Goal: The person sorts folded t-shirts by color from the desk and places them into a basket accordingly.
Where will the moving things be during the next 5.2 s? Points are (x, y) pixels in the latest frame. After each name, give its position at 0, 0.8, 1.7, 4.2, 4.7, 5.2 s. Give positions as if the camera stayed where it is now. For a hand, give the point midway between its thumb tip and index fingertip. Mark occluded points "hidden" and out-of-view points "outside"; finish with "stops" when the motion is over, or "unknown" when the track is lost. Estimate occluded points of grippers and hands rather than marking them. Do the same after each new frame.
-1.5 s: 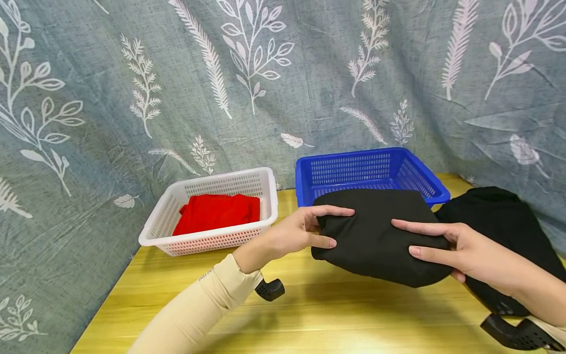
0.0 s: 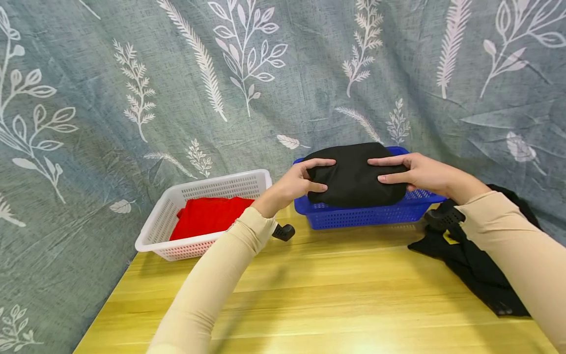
small folded black t-shirt: (354, 175) (352, 174) (350, 193) stops
black t-shirt with yellow tag: (483, 252) (483, 252) (483, 252) hidden (493, 262) (465, 272)
left hand: (337, 175) (339, 178) (341, 189) (481, 306) (464, 291) (423, 279)
right hand: (377, 170) (374, 170) (393, 174) unknown

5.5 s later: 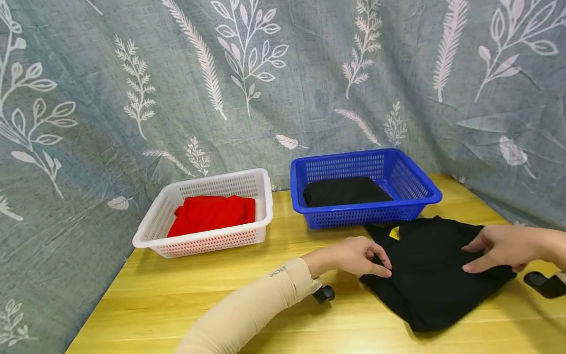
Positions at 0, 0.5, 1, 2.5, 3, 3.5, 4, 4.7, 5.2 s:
black t-shirt with yellow tag: (433, 269) (401, 271) (376, 277) (372, 284) (363, 286) (363, 291) (369, 285) (372, 261) (372, 225)
left hand: (392, 270) (356, 259) (334, 259) (328, 274) (328, 277) (326, 277) (327, 273) (326, 249) (328, 218)
right hand: (462, 256) (433, 277) (404, 287) (418, 273) (402, 277) (403, 283) (413, 273) (419, 249) (420, 215)

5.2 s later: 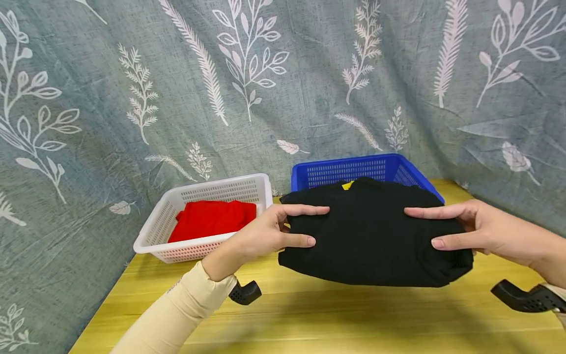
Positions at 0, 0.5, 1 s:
black t-shirt with yellow tag: (371, 233) (368, 199) hidden
left hand: (327, 226) (331, 196) unknown
right hand: (421, 222) (412, 192) unknown

